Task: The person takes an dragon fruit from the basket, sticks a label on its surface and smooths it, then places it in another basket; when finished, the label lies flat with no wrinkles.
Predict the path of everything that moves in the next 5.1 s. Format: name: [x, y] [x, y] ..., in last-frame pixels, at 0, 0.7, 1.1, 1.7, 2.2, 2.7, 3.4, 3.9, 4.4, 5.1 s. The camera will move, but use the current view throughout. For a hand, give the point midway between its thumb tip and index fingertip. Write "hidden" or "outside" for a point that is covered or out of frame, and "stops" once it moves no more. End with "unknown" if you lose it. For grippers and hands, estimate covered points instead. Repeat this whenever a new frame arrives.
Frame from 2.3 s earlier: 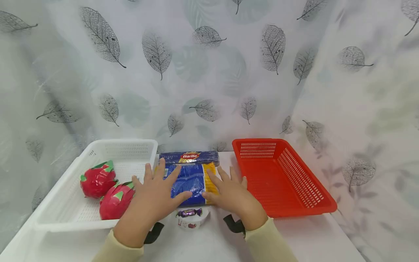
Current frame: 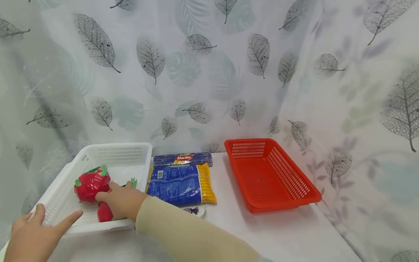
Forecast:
red dragon fruit: [110, 207] [116, 190] [183, 191] [216, 211] [219, 217] [219, 221] [217, 226] [214, 225] [215, 227] [218, 225]
left hand: [67, 212] [57, 212] [67, 212] [58, 212] [57, 212] stops
right hand: [104, 212] [113, 199] [178, 198] [214, 219] [216, 225] [216, 230] [213, 234] [209, 232] [211, 233] [213, 227]

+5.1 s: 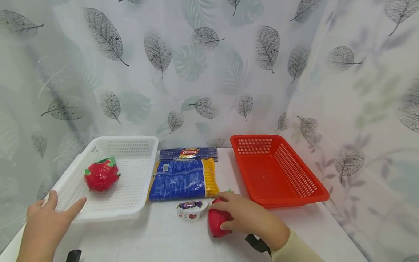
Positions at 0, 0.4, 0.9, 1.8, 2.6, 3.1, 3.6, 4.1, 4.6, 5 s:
white label backing strip: [192, 214] [192, 214] [192, 214] [206, 209] [205, 194] [209, 194] [209, 196] stops
right hand: [216, 221] [215, 211] [215, 175] [222, 172] [214, 175] [214, 175] [213, 173] [212, 174] [214, 175] [215, 178]

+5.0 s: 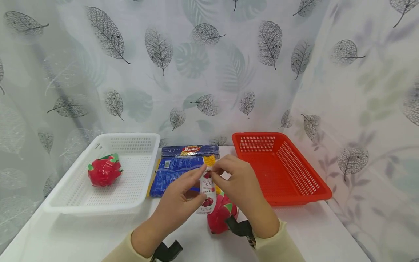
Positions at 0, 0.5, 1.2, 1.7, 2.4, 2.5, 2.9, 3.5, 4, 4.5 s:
white printed fruit label: [208, 181] [209, 182] [213, 172] [215, 170] [216, 169] [216, 168] [217, 169] [227, 184] [231, 215] [223, 218]
white label backing strip: [208, 194] [208, 194] [201, 188] [190, 187] [192, 207] [192, 207] [197, 207] [178, 213] stops
left hand: [209, 180] [209, 181] [202, 177] [195, 184] [200, 203] [200, 203] [208, 205] [230, 216] [232, 220] [230, 222]
right hand: [212, 175] [212, 175] [218, 172] [222, 169] [222, 168] [222, 168] [223, 169] [233, 175] [231, 211] [224, 221]

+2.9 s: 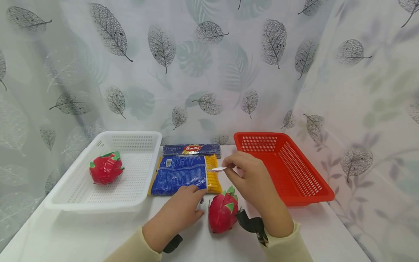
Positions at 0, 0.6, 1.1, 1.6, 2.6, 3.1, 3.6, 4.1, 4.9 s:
red dragon fruit: [223, 213] [227, 218] [224, 221] stops
white printed fruit label: [219, 169] [230, 184] [233, 215] [225, 218] stops
white label backing strip: [198, 206] [179, 213] stops
left hand: [210, 205] [232, 216] stops
right hand: [225, 169] [236, 175] [233, 211] [225, 221] [224, 219] [223, 214] stops

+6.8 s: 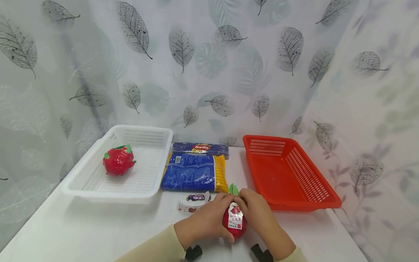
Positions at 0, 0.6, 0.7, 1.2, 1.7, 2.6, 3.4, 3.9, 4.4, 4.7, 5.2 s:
red dragon fruit: [235, 219] [235, 219] [235, 219] [234, 220] [235, 217] [236, 219] [288, 187] [301, 169] [297, 170] [299, 175] [302, 185]
white printed fruit label: [235, 216] [235, 217] [235, 217] [235, 217] [237, 215] [239, 219] [296, 199] [307, 176] [301, 172] [303, 177] [306, 185]
left hand: [240, 218] [241, 219] [241, 219] [241, 218] [238, 214] [236, 215] [255, 184] [268, 191] stops
right hand: [237, 203] [238, 203] [238, 203] [237, 207] [231, 211] [230, 215] [288, 187] [299, 170] [295, 171] [298, 176] [302, 183]

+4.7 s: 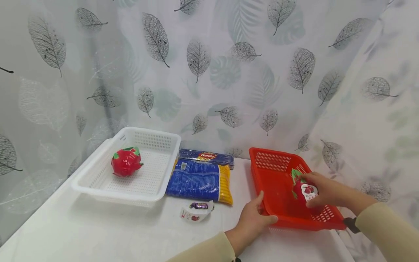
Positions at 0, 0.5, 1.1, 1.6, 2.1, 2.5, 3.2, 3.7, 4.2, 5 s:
red dragon fruit: [304, 191] [307, 201] [303, 204] [301, 206] [301, 205] [306, 208] stops
white printed fruit label: [309, 192] [312, 201] [307, 203] [301, 206] stops
left hand: [273, 204] [273, 204] [272, 204] [273, 204] [272, 205] [263, 207] [128, 172] [94, 174] [93, 174] [94, 178]
right hand: [304, 191] [307, 199] [301, 201] [301, 203] [301, 202] [298, 194] [224, 203] [186, 203] [146, 176] [113, 176]

